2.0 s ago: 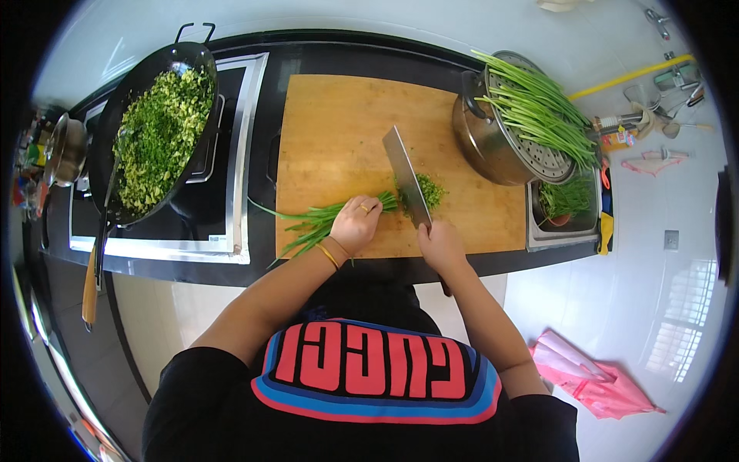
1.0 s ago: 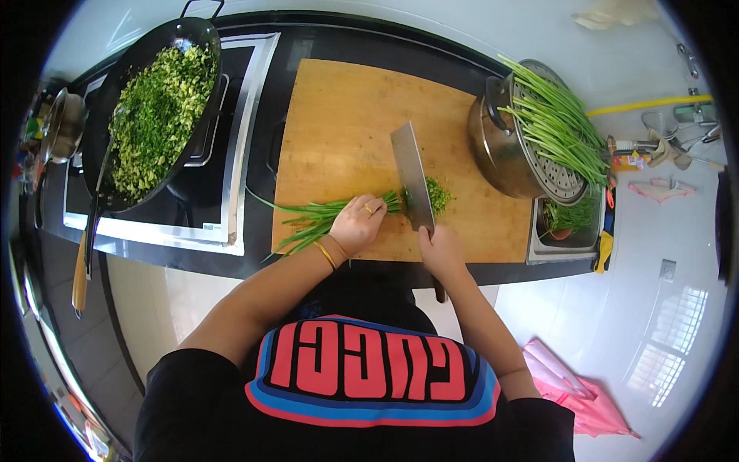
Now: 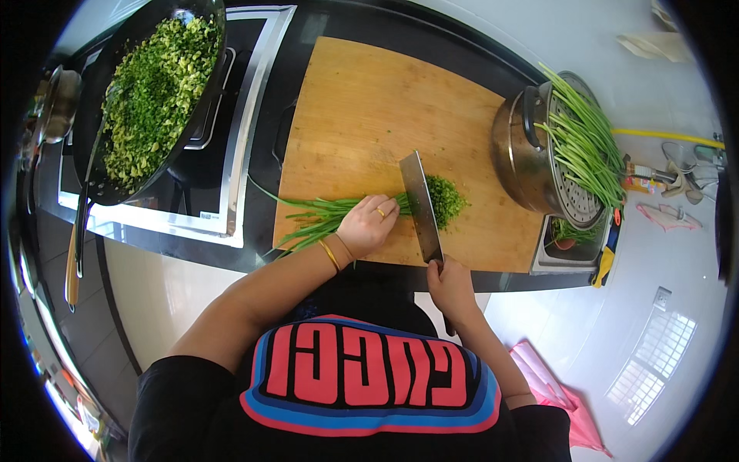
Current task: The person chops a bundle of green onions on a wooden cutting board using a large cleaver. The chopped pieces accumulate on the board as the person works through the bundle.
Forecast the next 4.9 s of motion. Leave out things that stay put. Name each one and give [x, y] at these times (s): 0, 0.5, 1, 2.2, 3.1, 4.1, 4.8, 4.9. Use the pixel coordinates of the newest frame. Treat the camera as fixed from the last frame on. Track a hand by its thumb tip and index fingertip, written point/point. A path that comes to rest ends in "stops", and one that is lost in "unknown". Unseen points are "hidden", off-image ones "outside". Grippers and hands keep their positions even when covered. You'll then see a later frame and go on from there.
large steel cleaver: [423, 208] [428, 180] [421, 210] [403, 176] [429, 193] [423, 207] [426, 197] [423, 206]
right hand: [432, 262]/[436, 266] [430, 237]/[432, 247] [433, 262]/[434, 268] [408, 229]/[413, 237] [430, 246]/[433, 253] [434, 259]/[437, 266] [435, 250]/[439, 260] [434, 256]/[437, 265]

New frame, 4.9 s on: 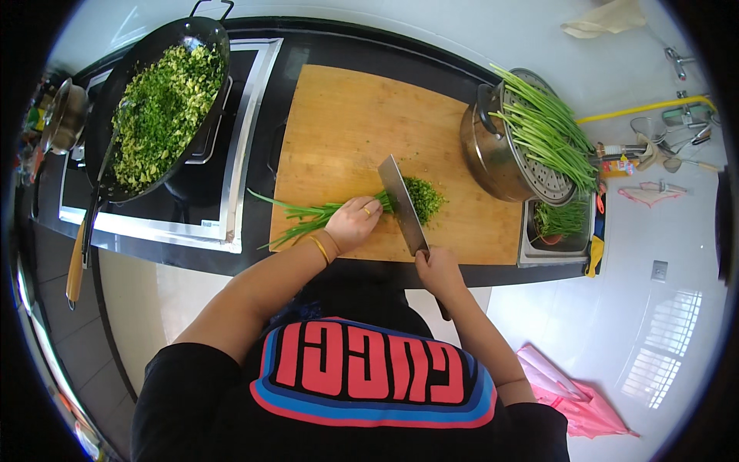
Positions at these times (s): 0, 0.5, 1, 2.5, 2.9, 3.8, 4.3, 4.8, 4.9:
large steel cleaver: [403, 207] [399, 178] [397, 208] [395, 203] [381, 175] [406, 194] [400, 193] [404, 209] [410, 202]
bundle of green onions: [322, 215] [320, 215] [320, 218] [320, 214] [320, 214] [348, 207] [328, 207] stops
left hand: [374, 218]/[379, 210] [374, 219]/[380, 209] [371, 220]/[379, 209] [370, 216]/[378, 209] [370, 215]/[377, 210] [373, 192]/[370, 184] [369, 209]/[372, 200] [370, 208]/[378, 203] [370, 209]/[379, 204]
right hand: [418, 251]/[423, 261] [404, 224]/[408, 238] [410, 251]/[416, 262] [407, 249]/[412, 259] [387, 224]/[392, 233] [408, 239]/[406, 247] [406, 240]/[408, 248] [414, 255]/[416, 263] [416, 254]/[418, 263]

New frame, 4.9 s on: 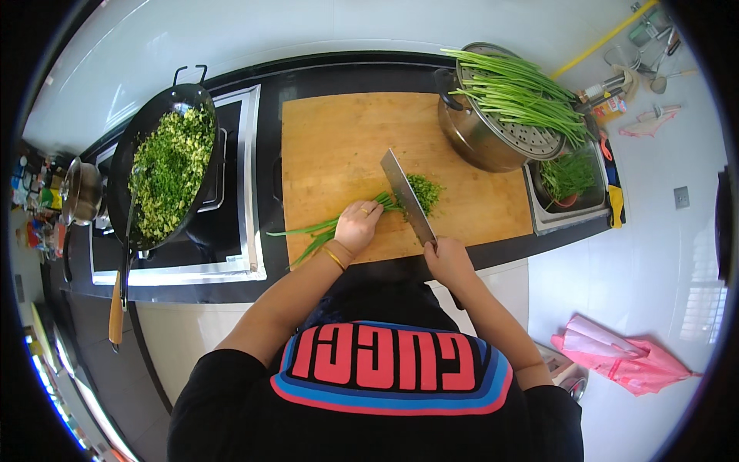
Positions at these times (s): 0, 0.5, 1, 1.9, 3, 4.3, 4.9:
large steel cleaver: [409, 198] [397, 206] [402, 190] [402, 196] [400, 202] [391, 198] [412, 186]
right hand: [426, 245]/[432, 253] [417, 245]/[423, 253] [420, 232]/[428, 241] [417, 239]/[425, 250] [420, 242]/[428, 252] [409, 237]/[417, 246] [421, 232]/[425, 248]

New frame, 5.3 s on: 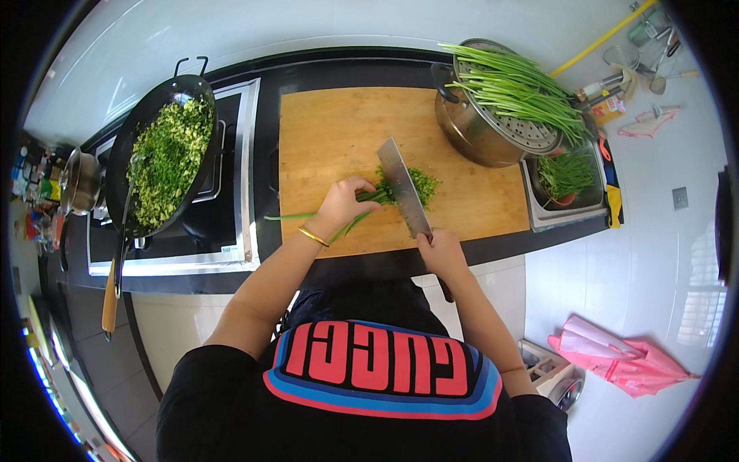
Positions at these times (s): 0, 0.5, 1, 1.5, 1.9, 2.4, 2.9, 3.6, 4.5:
large steel cleaver: [404, 189] [403, 189] [392, 197] [341, 220] [332, 221] [347, 194] [415, 188] [404, 202] [396, 198]
left hand: [374, 202]/[370, 190] [363, 189]/[366, 176] [339, 190]/[335, 182] [327, 239]/[320, 228] [323, 235]/[322, 236] [309, 225]/[307, 224] [360, 183]/[360, 178] [374, 208]/[375, 201] [375, 208]/[376, 204]
right hand: [419, 235]/[425, 245] [418, 234]/[425, 244] [409, 242]/[416, 253] [372, 259]/[383, 268] [363, 262]/[372, 268] [373, 243]/[381, 253] [426, 240]/[426, 253] [424, 244]/[431, 252] [418, 237]/[427, 246]

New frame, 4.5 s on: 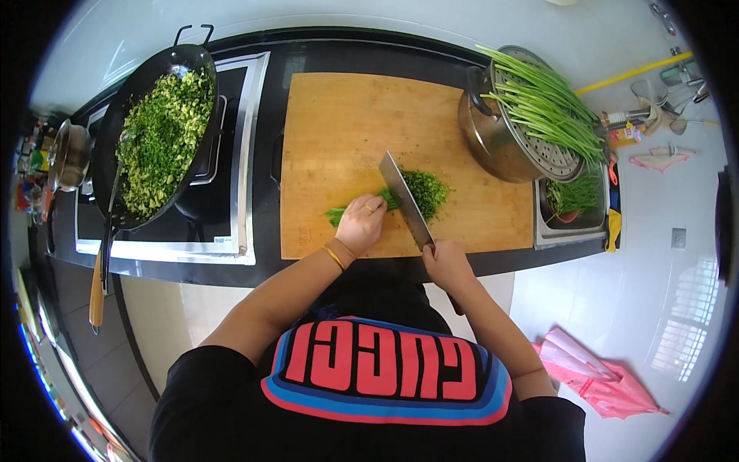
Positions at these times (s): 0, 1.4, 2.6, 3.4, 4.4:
large steel cleaver: [406, 202] [401, 199] [401, 190] [391, 170] [395, 192]
right hand: [425, 246]/[432, 257] [419, 243]/[426, 254] [417, 235]/[423, 241] [406, 217]/[411, 222] [418, 238]/[424, 244]

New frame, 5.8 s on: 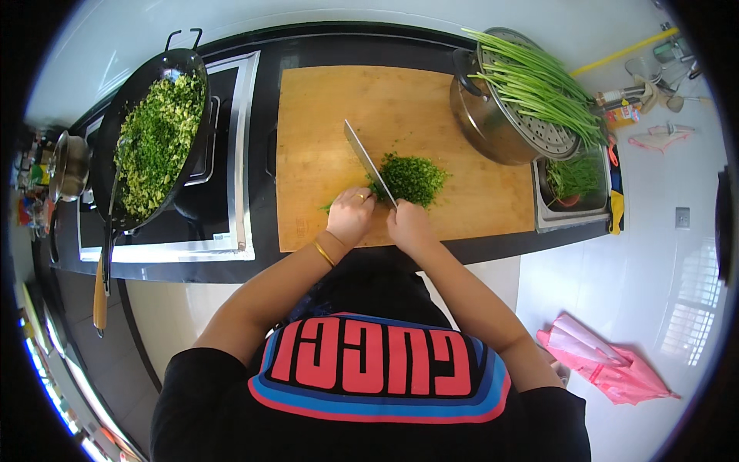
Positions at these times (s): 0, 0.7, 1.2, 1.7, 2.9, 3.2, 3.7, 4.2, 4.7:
large steel cleaver: [371, 165] [388, 188] [392, 190] [376, 170] [388, 192] [376, 180] [387, 189] [382, 167] [384, 191]
right hand: [391, 210]/[396, 216] [411, 232]/[418, 239] [417, 235]/[425, 242] [397, 213]/[402, 222] [415, 236]/[422, 242] [399, 224]/[407, 229] [413, 233]/[421, 240] [395, 210]/[400, 217] [411, 235]/[419, 242]

